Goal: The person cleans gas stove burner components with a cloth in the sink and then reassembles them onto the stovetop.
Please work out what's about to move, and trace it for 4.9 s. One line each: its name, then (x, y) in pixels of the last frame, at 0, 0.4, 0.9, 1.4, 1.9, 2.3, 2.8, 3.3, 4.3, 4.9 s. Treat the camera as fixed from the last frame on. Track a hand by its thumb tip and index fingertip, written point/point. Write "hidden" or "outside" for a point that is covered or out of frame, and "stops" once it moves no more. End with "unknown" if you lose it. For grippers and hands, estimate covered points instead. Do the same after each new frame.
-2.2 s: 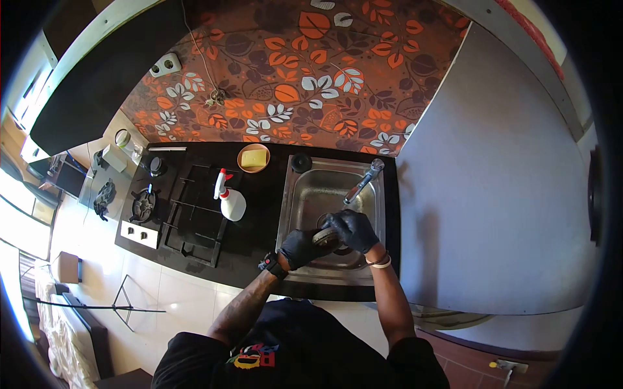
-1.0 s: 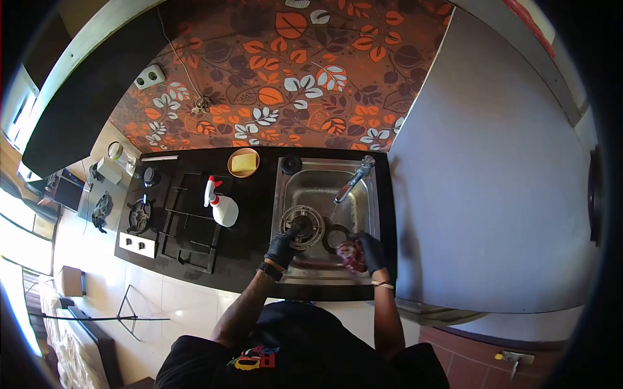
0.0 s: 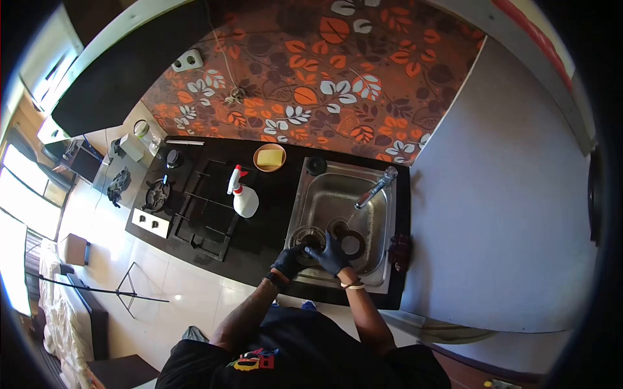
round metal burner head: (309, 242) (257, 242) (172, 227) (147, 212) (134, 193) (143, 189) (146, 189) (150, 189) (142, 186) (135, 180)
left hand: (308, 257)/(311, 245) (255, 244)/(262, 246) (175, 234)/(181, 228) (148, 218)/(154, 216) (132, 199)/(136, 196) (143, 195)/(147, 189) (144, 194)/(147, 188) (149, 192)/(152, 188) (140, 189)/(144, 185) (128, 168)/(134, 168)
right hand: (308, 249)/(328, 228) (252, 258)/(266, 228) (168, 241)/(170, 216) (141, 225)/(144, 200) (129, 204)/(133, 181) (137, 200)/(142, 178) (141, 198)/(148, 181) (143, 198)/(151, 181) (137, 183)/(148, 172) (139, 171)/(136, 171)

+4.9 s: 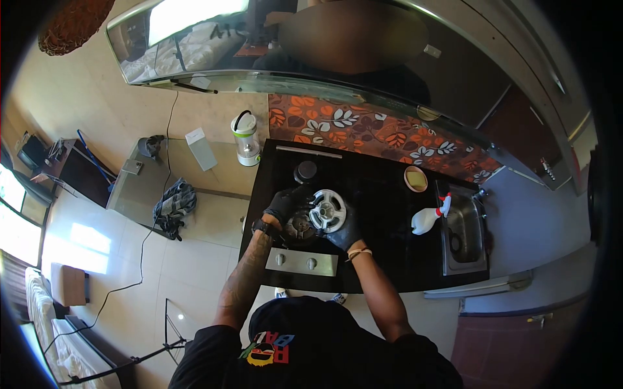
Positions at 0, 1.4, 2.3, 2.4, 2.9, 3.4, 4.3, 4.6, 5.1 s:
round metal burner head: (327, 211) (328, 203) (342, 210) (343, 214) (335, 219) (331, 215) (321, 210) (320, 209) (302, 213)
left hand: (304, 191)/(309, 191) (288, 200)/(292, 193) (280, 194)/(282, 189) (288, 198)/(288, 194) (297, 203)/(302, 194) (284, 198)/(282, 190) (272, 208)/(273, 203) stops
right hand: (344, 198)/(325, 196) (350, 193)/(325, 190) (355, 202)/(340, 200) (358, 204)/(342, 201) (346, 211)/(334, 207) (344, 210)/(331, 205) (342, 201)/(319, 198) (340, 200)/(318, 196) (294, 221)/(309, 200)

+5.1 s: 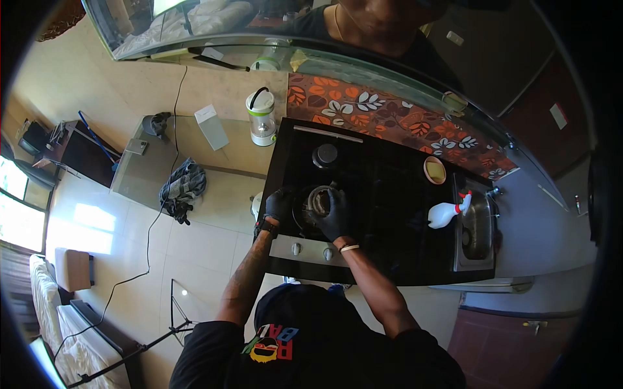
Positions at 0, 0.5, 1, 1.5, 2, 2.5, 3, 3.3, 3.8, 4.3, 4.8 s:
left hand: (292, 195)/(291, 191) (302, 201)/(302, 196) (303, 205)/(304, 198) (292, 193)/(292, 187) (298, 193)/(294, 189) (310, 196)/(305, 176) (327, 195)/(318, 186) (330, 204)/(331, 186) (325, 202)/(320, 188) (335, 218)/(322, 184) (304, 227)/(294, 227)
right hand: (314, 210)/(331, 189) (307, 215)/(325, 194) (306, 216)/(326, 193) (341, 202)/(348, 196) (339, 217)/(340, 219) (340, 216)/(340, 218) (340, 218)/(340, 218) (341, 217)/(341, 216) (340, 217)/(341, 218) (340, 217)/(341, 216) (319, 219)/(328, 196)

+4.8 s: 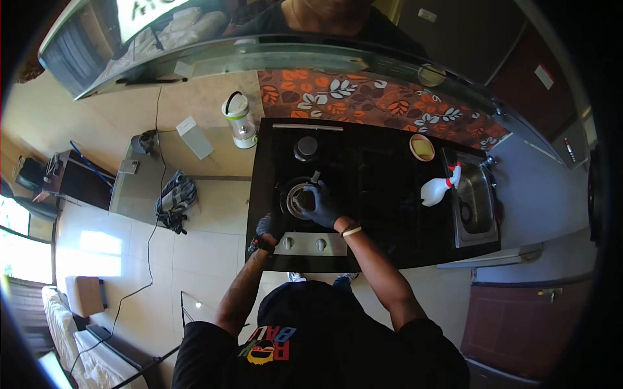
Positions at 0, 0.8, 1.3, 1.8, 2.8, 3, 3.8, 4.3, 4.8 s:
left hand: (291, 221)/(283, 222) (293, 229)/(297, 230) (295, 229)/(295, 230) (295, 215)/(288, 205) (293, 214)/(288, 205) (292, 213)/(288, 205) (295, 225)/(296, 227) (293, 213)/(279, 194) (292, 214)/(279, 185)
right hand: (304, 210)/(310, 187) (302, 215)/(300, 192) (303, 216)/(301, 193) (304, 217)/(302, 193) (305, 218)/(310, 187) (306, 220)/(310, 188) (329, 209)/(330, 205) (323, 198)/(322, 190) (326, 202)/(325, 197)

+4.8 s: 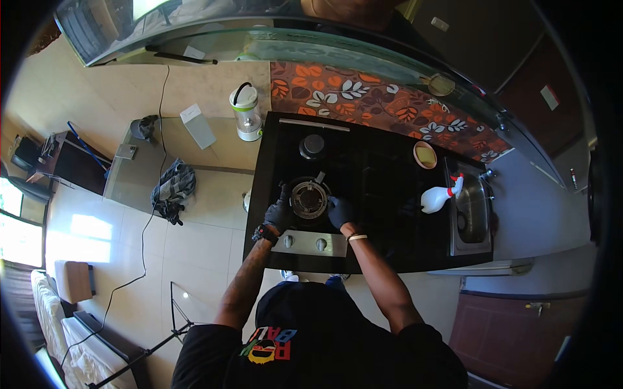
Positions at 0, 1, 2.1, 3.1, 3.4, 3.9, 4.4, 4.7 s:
left hand: (294, 212)/(284, 182) (296, 206)/(285, 185) (329, 214)/(325, 181) (333, 215)/(305, 199) (391, 206)/(385, 189) (334, 142)/(324, 135) (324, 143)/(316, 138) (323, 148)/(317, 142)
right hand: (329, 202)/(329, 197) (343, 212)/(339, 206) (402, 233)/(399, 229) (426, 234)/(423, 230) (440, 240)/(437, 237) (463, 259)/(460, 257) (468, 267)/(464, 264) (465, 260)/(463, 256)

